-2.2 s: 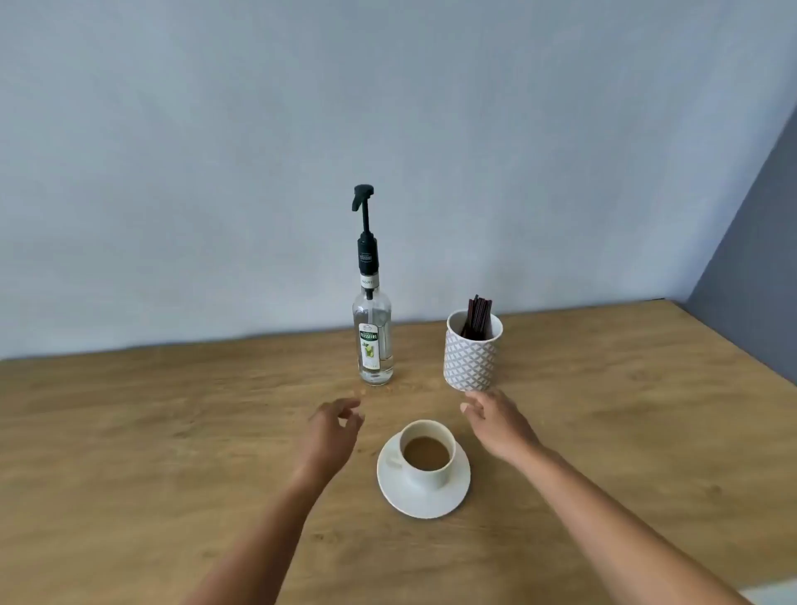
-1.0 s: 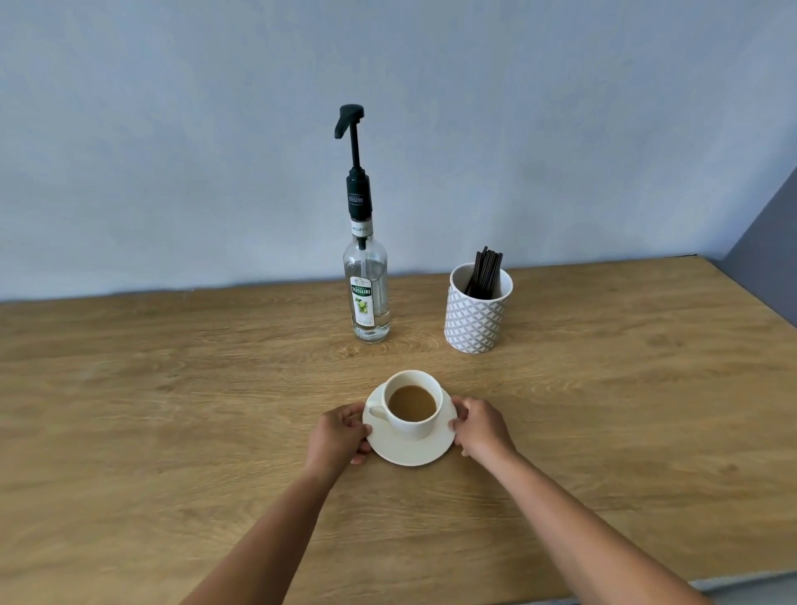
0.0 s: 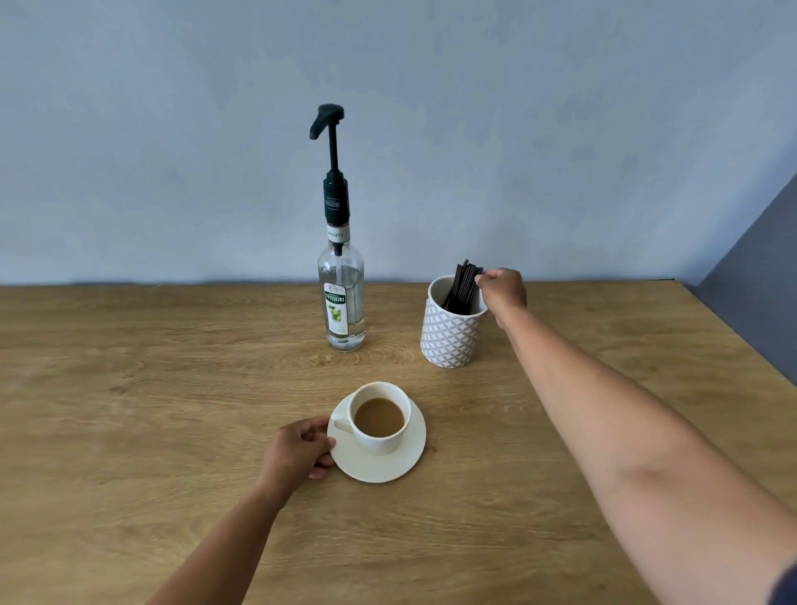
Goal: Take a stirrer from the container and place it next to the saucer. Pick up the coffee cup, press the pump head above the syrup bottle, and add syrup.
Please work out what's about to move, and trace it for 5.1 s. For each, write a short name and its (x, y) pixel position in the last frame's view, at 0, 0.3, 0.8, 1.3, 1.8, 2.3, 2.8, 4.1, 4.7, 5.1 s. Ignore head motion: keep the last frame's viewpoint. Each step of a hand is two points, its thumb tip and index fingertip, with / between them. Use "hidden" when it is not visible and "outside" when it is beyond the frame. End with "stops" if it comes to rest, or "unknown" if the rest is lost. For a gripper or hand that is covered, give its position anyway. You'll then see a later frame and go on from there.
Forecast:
white coffee cup: (379, 417) (379, 417) (379, 417) (379, 417) (379, 417) (379, 417) (379, 417) (376, 422) (354, 350) (313, 290)
white saucer: (376, 439) (376, 440) (376, 438) (376, 435) (378, 433) (376, 436) (376, 439) (384, 418) stops
dark brown stirrer: hidden hidden (484, 292) (493, 293) (492, 292) (424, 436) (409, 436) (383, 364) stops
left hand: (328, 445)/(335, 423) (329, 445)/(335, 423) (330, 446)/(335, 423) (329, 446)/(334, 424) (329, 448)/(335, 426) (324, 451)/(334, 431) (324, 450)/(335, 427) (342, 423)/(341, 426) (321, 342)/(315, 354) (276, 282)/(277, 299)
right hand: (477, 276)/(479, 277) (476, 279)/(478, 277) (485, 283)/(483, 280) (502, 280)/(500, 273) (527, 248)/(516, 234) (423, 387)/(420, 382) (408, 389)/(405, 382) (366, 461)/(399, 394) (346, 390)/(366, 333) (318, 329)/(336, 258)

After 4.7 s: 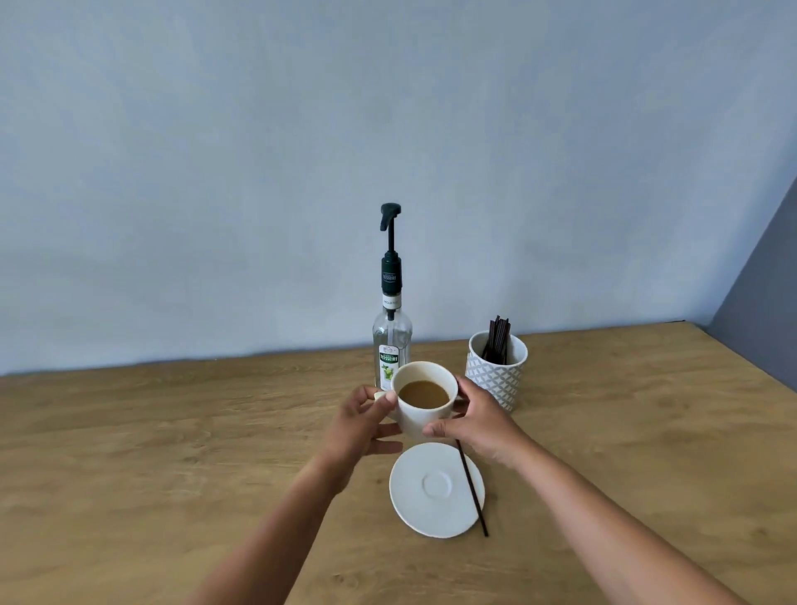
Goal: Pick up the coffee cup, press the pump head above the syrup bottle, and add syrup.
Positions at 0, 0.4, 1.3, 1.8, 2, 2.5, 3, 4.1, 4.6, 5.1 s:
white coffee cup: (423, 398) (393, 346) (375, 269) (372, 259) stops
left hand: (394, 393)/(388, 404) (366, 341)/(363, 356) (348, 264)/(348, 283) (347, 252)/(345, 271) stops
right hand: (421, 435)/(429, 382) (398, 379)/(405, 319) (392, 159)/(395, 189) (346, 199)/(356, 218) (357, 210)/(360, 219) (352, 211)/(358, 221) (358, 214)/(356, 220) (360, 215)/(354, 220) (353, 213)/(353, 216) (357, 217)/(356, 222)

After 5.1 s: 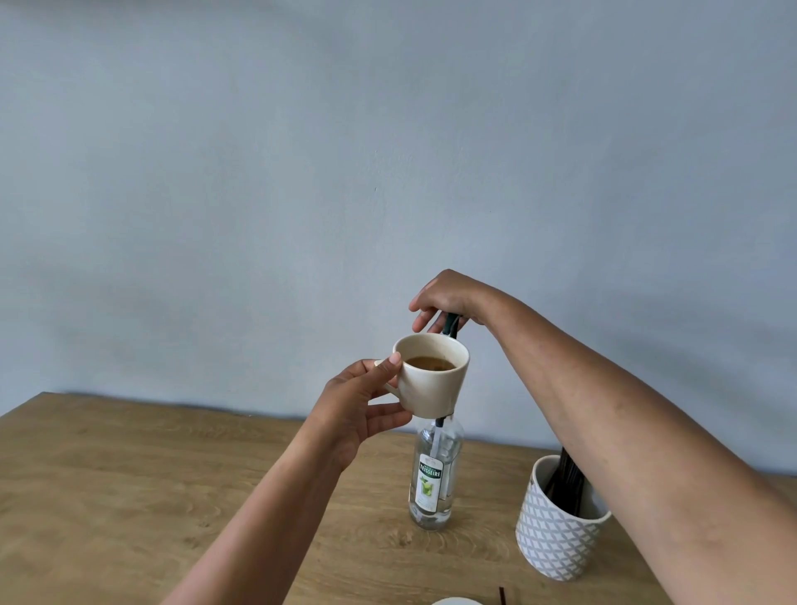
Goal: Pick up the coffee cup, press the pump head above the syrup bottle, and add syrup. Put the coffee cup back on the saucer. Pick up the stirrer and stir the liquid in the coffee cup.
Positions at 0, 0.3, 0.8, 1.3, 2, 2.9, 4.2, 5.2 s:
white coffee cup: (431, 374) (432, 376) (433, 375) (432, 379) (436, 401) (460, 579) outside outside
dark brown stirrer: (502, 596) (502, 596) (502, 596) (502, 596) (502, 596) (502, 596) (502, 596) outside
left hand: (403, 359)/(396, 380) (404, 360)/(396, 380) (404, 361)/(399, 380) (404, 363)/(399, 382) (408, 386)/(399, 403) (427, 577)/(419, 578) outside outside
right hand: (418, 307)/(417, 310) (417, 308)/(416, 308) (420, 305)/(414, 306) (418, 301)/(417, 302) (487, 295)/(474, 293) (498, 545)/(481, 564) outside outside

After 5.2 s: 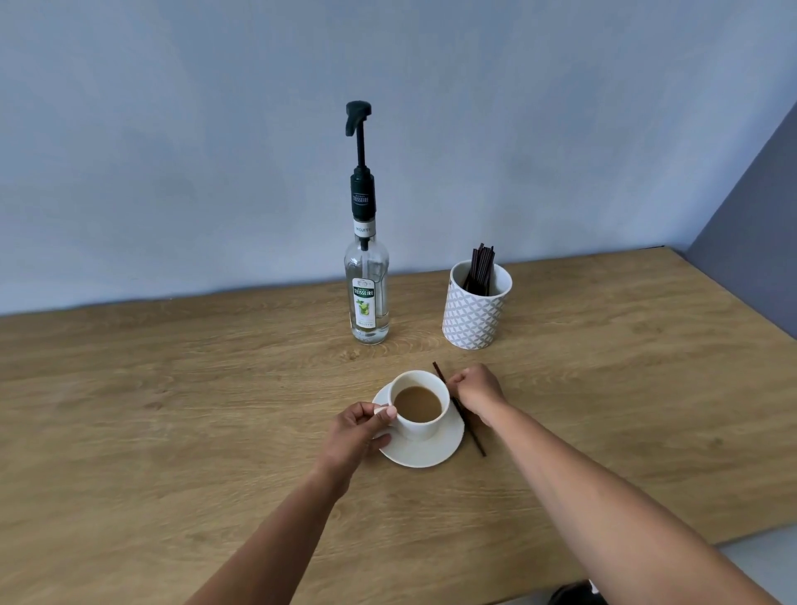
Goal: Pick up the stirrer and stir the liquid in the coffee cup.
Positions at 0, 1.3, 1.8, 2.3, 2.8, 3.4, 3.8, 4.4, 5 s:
dark brown stirrer: (458, 408) (439, 393) (432, 396) (428, 397) (431, 403) (426, 409) (438, 404) stops
right hand: (450, 388)/(448, 391) (445, 396)/(439, 388) (433, 400)/(427, 394) (428, 403)/(425, 397) (432, 403)/(427, 400) (430, 410)/(421, 406) (442, 411)/(433, 407) (445, 401)/(435, 399) (441, 401)/(429, 395)

